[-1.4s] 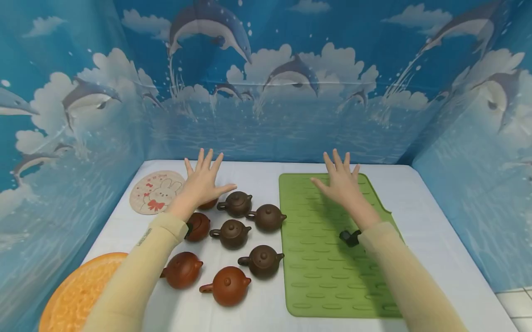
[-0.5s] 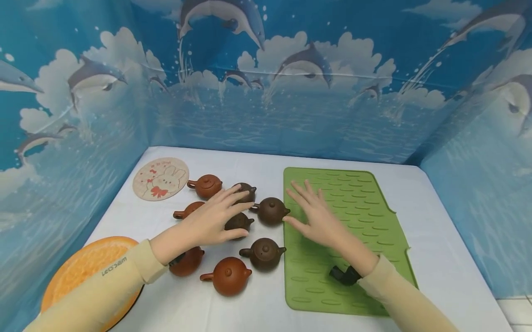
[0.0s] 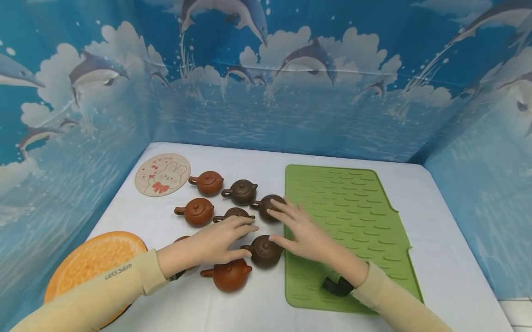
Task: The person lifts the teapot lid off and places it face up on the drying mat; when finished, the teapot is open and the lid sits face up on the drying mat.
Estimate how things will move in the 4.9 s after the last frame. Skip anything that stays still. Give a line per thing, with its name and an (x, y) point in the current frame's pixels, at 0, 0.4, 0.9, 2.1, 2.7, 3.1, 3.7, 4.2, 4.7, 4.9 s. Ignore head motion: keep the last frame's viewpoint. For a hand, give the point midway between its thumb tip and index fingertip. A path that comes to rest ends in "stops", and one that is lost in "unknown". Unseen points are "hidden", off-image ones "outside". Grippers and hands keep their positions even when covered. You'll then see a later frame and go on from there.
dark brown teapot lid: (265, 246) (265, 246) (265, 246) (318, 235) (329, 243) (330, 248) stops
left hand: (262, 241) (261, 244) (261, 243) (264, 244) (263, 244) (263, 243) (263, 243) (265, 231) (270, 192) (271, 195)
right hand: (277, 225) (272, 241) (271, 246) (327, 233) (338, 236) (337, 241) (338, 241) (331, 216) (294, 194) (288, 192)

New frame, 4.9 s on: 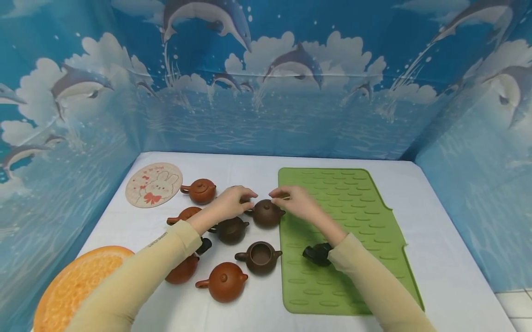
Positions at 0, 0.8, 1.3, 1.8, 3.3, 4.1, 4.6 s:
dark brown teapot lid: (266, 208) (266, 208) (271, 204) (300, 203) (306, 215) stops
left hand: (263, 201) (263, 206) (262, 206) (262, 205) (262, 205) (250, 187) (233, 186)
right hand: (280, 198) (272, 207) (280, 200) (312, 199) (312, 207) (317, 200) (279, 178)

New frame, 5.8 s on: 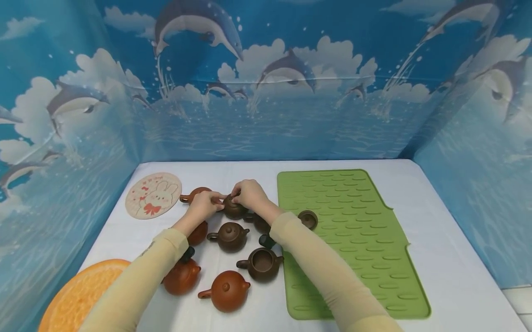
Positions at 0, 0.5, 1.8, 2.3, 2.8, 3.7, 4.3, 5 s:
small dark brown teapot lid: (234, 199) (238, 193) (308, 193) (307, 200) stops
left hand: (233, 201) (233, 202) (232, 200) (232, 200) (232, 198) (225, 224) (226, 230) (227, 231)
right hand: (240, 199) (247, 191) (319, 187) (322, 190) (321, 185) (239, 215) (233, 228) (234, 231)

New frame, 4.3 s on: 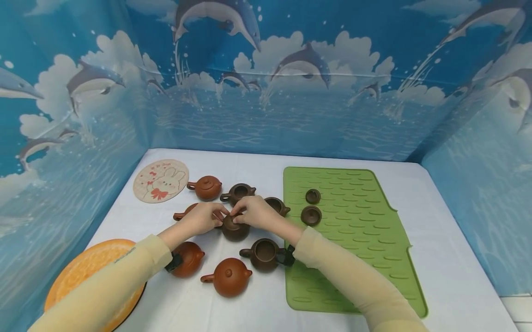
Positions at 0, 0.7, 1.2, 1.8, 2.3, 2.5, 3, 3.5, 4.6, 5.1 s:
dark brown teapot lid: (234, 222) (235, 222) (241, 217) (310, 196) (341, 199) (343, 204) stops
left hand: (232, 220) (233, 221) (234, 222) (233, 222) (234, 222) (233, 221) (234, 221) (233, 221) (227, 273) (226, 276)
right hand: (240, 218) (241, 221) (249, 213) (318, 192) (351, 192) (356, 197) (357, 201) (356, 202) (286, 235) (237, 270)

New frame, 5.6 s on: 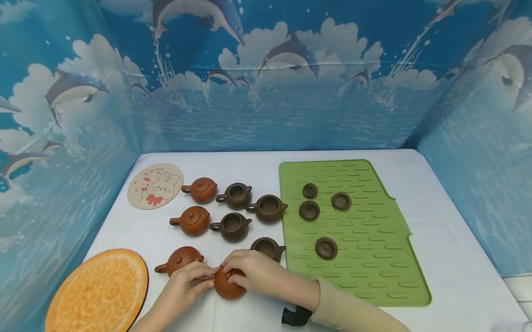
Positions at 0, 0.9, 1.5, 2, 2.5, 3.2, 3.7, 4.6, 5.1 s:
red-brown teapot lid: (229, 276) (276, 244) (344, 218) (347, 219) (344, 221) (334, 237) (335, 235) (347, 228) (347, 229)
right hand: (234, 276) (287, 237) (355, 213) (358, 209) (356, 213) (346, 226) (339, 234) (360, 219) (358, 219)

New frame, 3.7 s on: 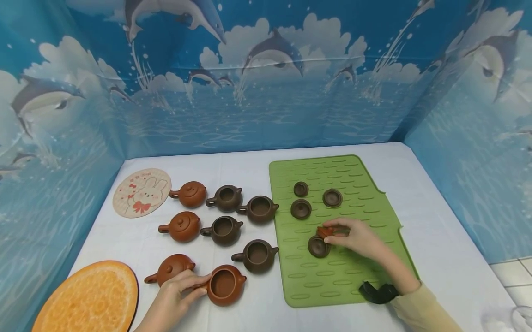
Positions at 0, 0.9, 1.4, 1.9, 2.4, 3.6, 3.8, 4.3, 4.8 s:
red-brown teapot lid: (327, 232) (339, 225) stops
small red-brown teapot lid: (191, 189) (191, 189) (191, 189) (191, 189) (191, 189) (188, 192) (188, 192) (219, 169) (347, 183)
left hand: (219, 284) (219, 283) (218, 283) (192, 257) (169, 199) (188, 193) stops
right hand: (331, 231) (351, 215) (350, 215) (334, 199) (248, 182) (196, 191) (194, 191) (228, 168) (353, 178)

